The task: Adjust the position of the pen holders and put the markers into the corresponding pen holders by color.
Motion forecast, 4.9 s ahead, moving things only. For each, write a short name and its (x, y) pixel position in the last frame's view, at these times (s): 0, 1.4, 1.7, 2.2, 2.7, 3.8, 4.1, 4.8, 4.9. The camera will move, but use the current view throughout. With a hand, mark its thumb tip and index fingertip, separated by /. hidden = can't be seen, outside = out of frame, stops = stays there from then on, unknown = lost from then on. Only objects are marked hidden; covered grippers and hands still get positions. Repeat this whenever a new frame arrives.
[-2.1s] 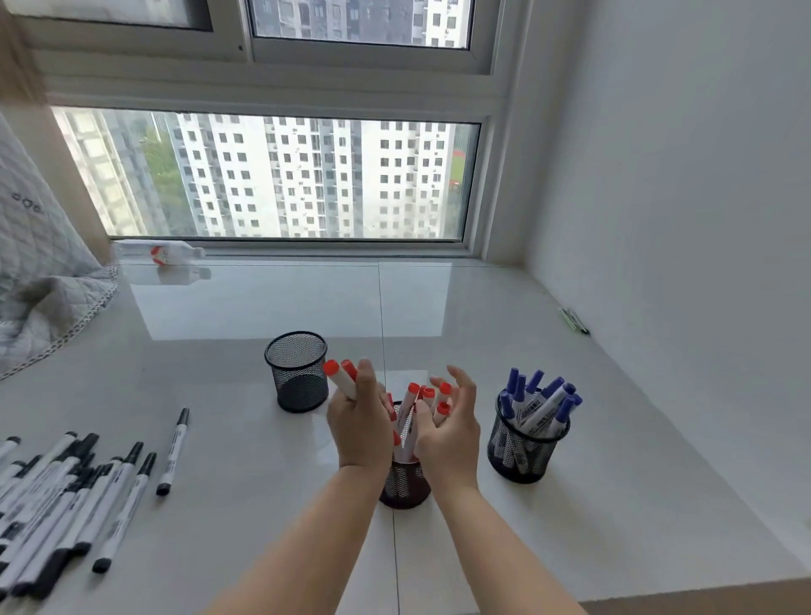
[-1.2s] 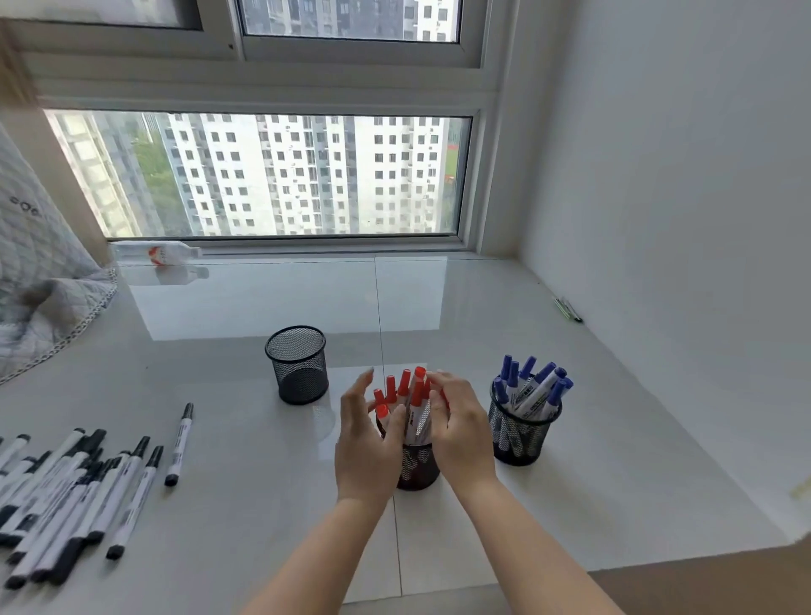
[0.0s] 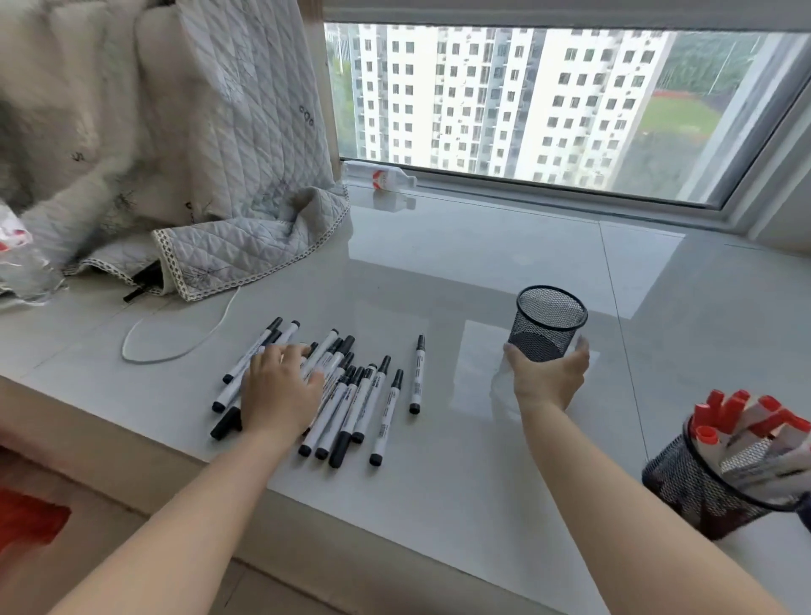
black mesh pen holder: (545, 327) (547, 432) stops
bunch of black-capped markers: (253, 363) (257, 350) (263, 346) (269, 343) (254, 338) (445, 288) (521, 301) (527, 340) (526, 340)
bunch of black-capped markers: (390, 399) (390, 399) (390, 399) (400, 387) (410, 390) (660, 295) (615, 341) (591, 392) (592, 399)
left hand: (313, 368)/(300, 350) (260, 359)/(247, 340) (259, 354)/(250, 336) (272, 349)/(246, 339) (259, 345)/(240, 351) (484, 284)/(457, 313) (560, 299)/(547, 325) (557, 346)/(545, 364) (558, 346)/(548, 361)
right hand: (509, 344)/(579, 339) (480, 401)/(536, 370) (414, 389)/(428, 373) (388, 382)/(423, 361) (403, 382)/(427, 380) (611, 272)/(622, 295) (579, 326)/(577, 340) (575, 372)/(587, 370) (582, 371)/(598, 366)

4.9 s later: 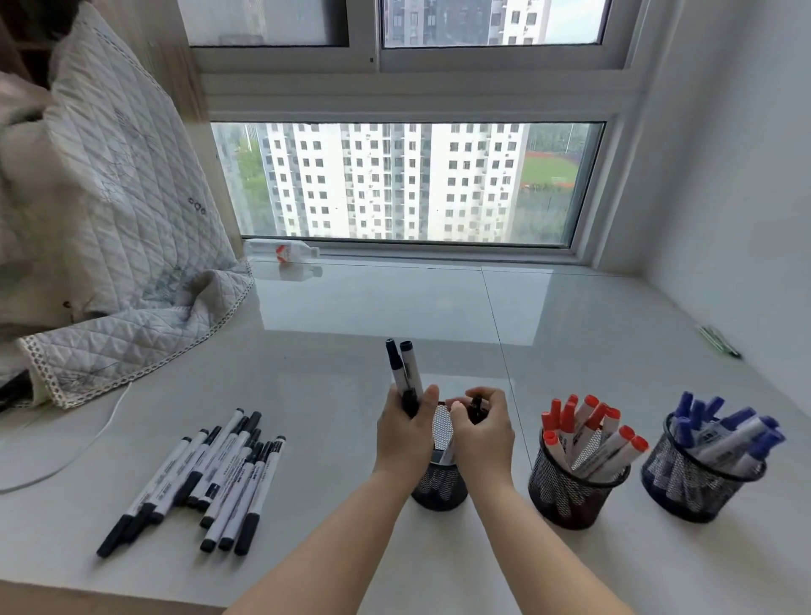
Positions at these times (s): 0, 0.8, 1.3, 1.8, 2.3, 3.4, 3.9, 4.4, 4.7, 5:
bunch of black-capped markers: (408, 383) (421, 405) (429, 419) (429, 419) (429, 419) hidden hidden hidden hidden hidden
bunch of black-capped markers: (151, 493) (151, 493) (158, 473) (158, 471) (132, 464) (328, 384) (381, 375) (396, 409) (402, 417) (415, 419)
bunch of black-capped markers: (246, 498) (246, 498) (246, 498) (251, 487) (281, 472) (493, 376) (469, 416) (470, 414) (461, 427) (454, 436)
left hand: (433, 384)/(426, 398) (350, 417)/(343, 402) (165, 464)/(143, 464) (178, 463)/(153, 459) (148, 459)/(136, 479) (358, 381)/(344, 409) (405, 363)/(409, 400) (422, 396)/(417, 411) (424, 410)/(418, 421) (420, 376)/(416, 373)
right hand: (456, 401)/(465, 394) (407, 404)/(404, 398) (261, 471)/(271, 451) (246, 469)/(290, 443) (283, 472)/(297, 472) (466, 354)/(452, 382) (435, 414)/(440, 426) (462, 385)/(476, 367) (454, 403)/(456, 389) (448, 415)/(451, 394)

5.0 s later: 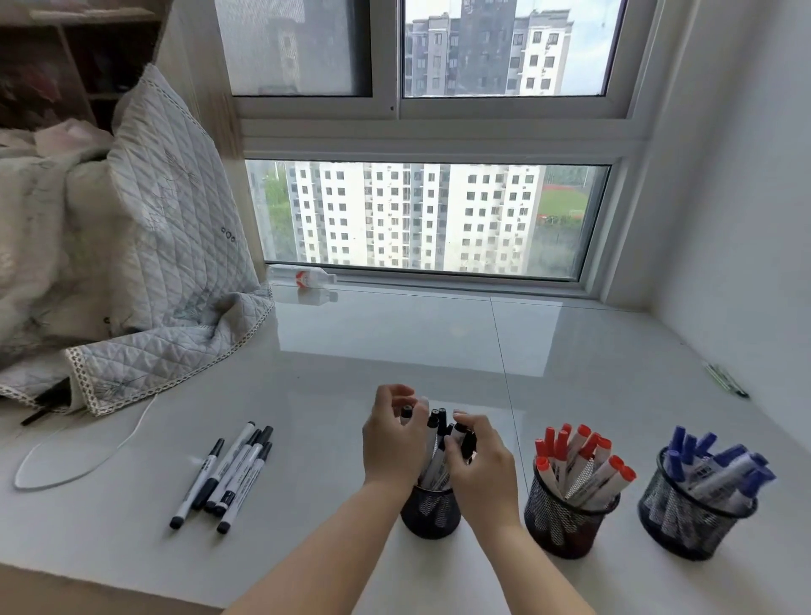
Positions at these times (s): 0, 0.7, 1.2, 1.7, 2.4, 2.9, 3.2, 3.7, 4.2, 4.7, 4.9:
black mesh pen holder: (432, 497) (432, 497) (432, 497) (432, 497) (432, 497) (432, 497) (432, 497) (432, 497) (432, 497) (435, 522) (438, 545)
bunch of black-capped markers: (215, 473) (215, 473) (225, 466) (224, 460) (222, 477) (284, 453) (316, 439) (342, 424) (379, 411) (390, 461) (392, 478)
bunch of black-capped markers: (242, 482) (242, 482) (242, 482) (259, 481) (304, 481) (460, 384) (437, 409) (426, 446) hidden hidden hidden
left hand: (421, 398)/(417, 395) (311, 436)/(309, 422) (222, 458)/(195, 454) (238, 458)/(204, 454) (211, 498)/(199, 495) (291, 460)/(288, 464) (337, 436)/(330, 450) (368, 419)/(364, 419) (409, 393)/(419, 414) (423, 461)/(413, 457) (430, 476)/(417, 469)
right hand: (446, 437)/(449, 417) (387, 430)/(386, 416) (264, 482)/(266, 476) (257, 454)/(283, 449) (304, 499)/(311, 500) (435, 378)/(432, 385) (415, 407)/(416, 413) (419, 427)/(411, 414) (412, 504)/(466, 432) (396, 522)/(444, 474) (400, 544)/(451, 490)

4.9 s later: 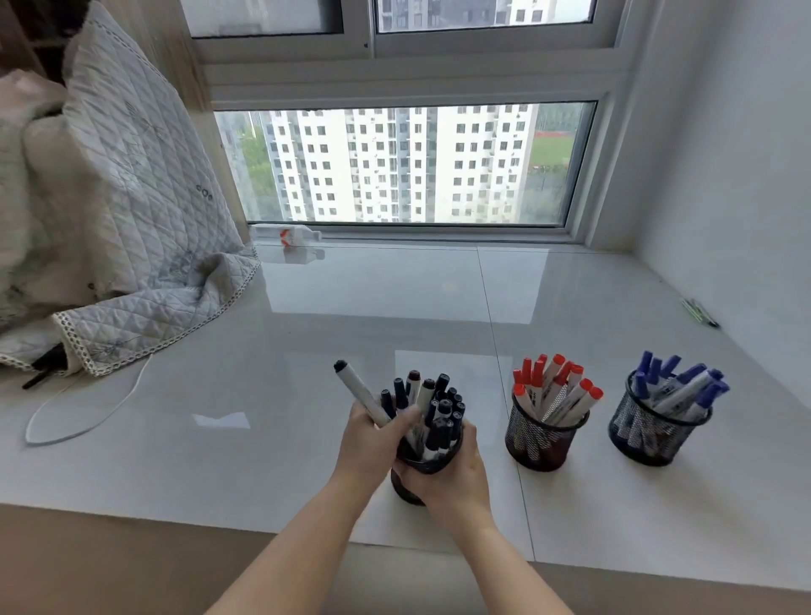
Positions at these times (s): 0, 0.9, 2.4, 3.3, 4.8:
bunch of black-capped markers: (380, 410) (405, 443) hidden hidden hidden
white marker with black cap: hidden hidden (341, 366) (299, 387) (366, 408)
white marker with black cap: hidden hidden (488, 334) (495, 373) (455, 448)
left hand: (415, 405)/(404, 401) (404, 438)/(394, 393) (300, 333)/(303, 354) (337, 392)/(346, 398) (382, 406)/(324, 352)
right hand: (390, 465)/(436, 418) (425, 470)/(473, 401) (520, 276)/(518, 292) (467, 385)/(455, 395) (415, 494)/(464, 407)

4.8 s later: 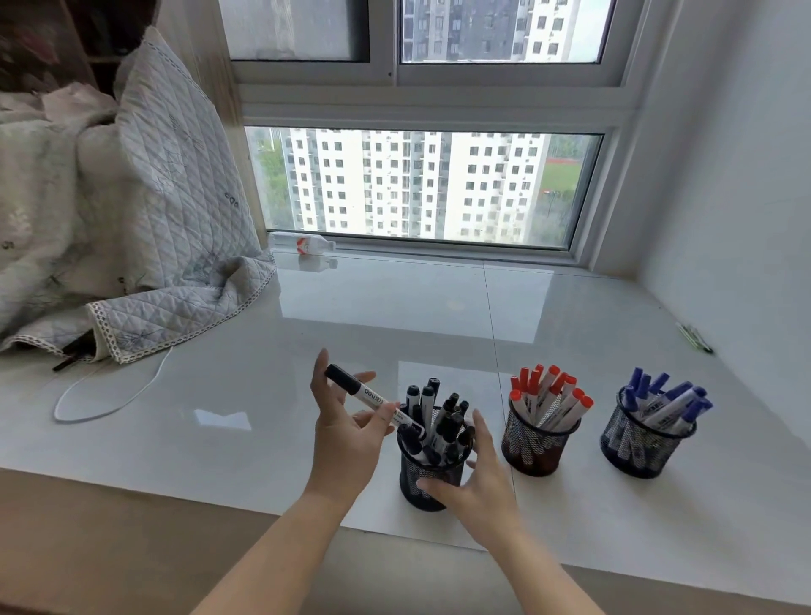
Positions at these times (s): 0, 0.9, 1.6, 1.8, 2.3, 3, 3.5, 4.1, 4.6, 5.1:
white marker with black cap: (375, 401) (419, 439) hidden hidden hidden hidden hidden hidden hidden hidden
white marker with black cap: hidden (412, 405) (412, 405) (413, 409) (412, 399) (369, 323) (355, 324) (330, 345) (365, 356) (385, 369)
white marker with black cap: hidden (425, 407) (425, 407) (425, 409) (431, 393) (480, 302) (524, 334) (475, 396) (452, 420) (448, 426)
left hand: (389, 400)/(341, 347) (418, 430)/(418, 415) (407, 377)/(409, 366) (418, 388)/(418, 382) (417, 374)/(417, 374) (320, 336)/(326, 342) (356, 361)/(368, 353) (343, 352)/(362, 378) (386, 363)/(392, 362) (406, 376)/(368, 320)
right hand: (414, 486)/(464, 409) (402, 470)/(454, 417) (431, 373)/(421, 369) (421, 385)/(414, 377) (425, 359)/(429, 358) (521, 320)/(514, 319) (476, 342)/(473, 343) (456, 400)/(457, 401) (450, 404)/(441, 375) (453, 407)/(441, 394)

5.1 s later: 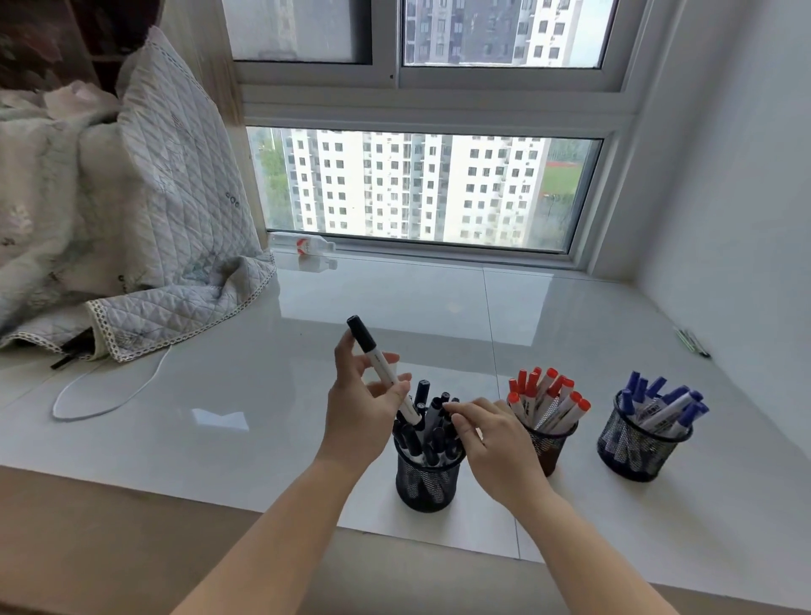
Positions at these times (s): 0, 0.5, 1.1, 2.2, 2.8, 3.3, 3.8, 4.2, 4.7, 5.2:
black mesh pen holder: (428, 469) (428, 469) (428, 469) (432, 466) (428, 474) (428, 474) (428, 475) (428, 470) (397, 443) (382, 429)
white marker with black cap: (384, 370) (392, 391) (418, 433) hidden hidden hidden hidden hidden hidden hidden
white marker with black cap: hidden hidden (439, 404) (515, 315) (458, 397) (444, 409) (437, 425) hidden hidden hidden
left hand: (405, 378)/(368, 321) (395, 370)/(374, 343) (426, 407)/(432, 391) (454, 467)/(427, 423) (446, 478)/(422, 427) (443, 477)/(422, 428) (445, 477)/(421, 421) (444, 472)/(417, 426) (417, 438)/(382, 402) (398, 423)/(363, 392)
right hand: (451, 408)/(439, 396) (428, 398)/(426, 388) (431, 382)/(429, 380) (495, 347)/(504, 333) (447, 389)/(444, 386) (450, 387)/(439, 363) (449, 386)/(424, 384) (529, 442)/(539, 435) (507, 440)/(557, 415) (490, 458)/(535, 435)

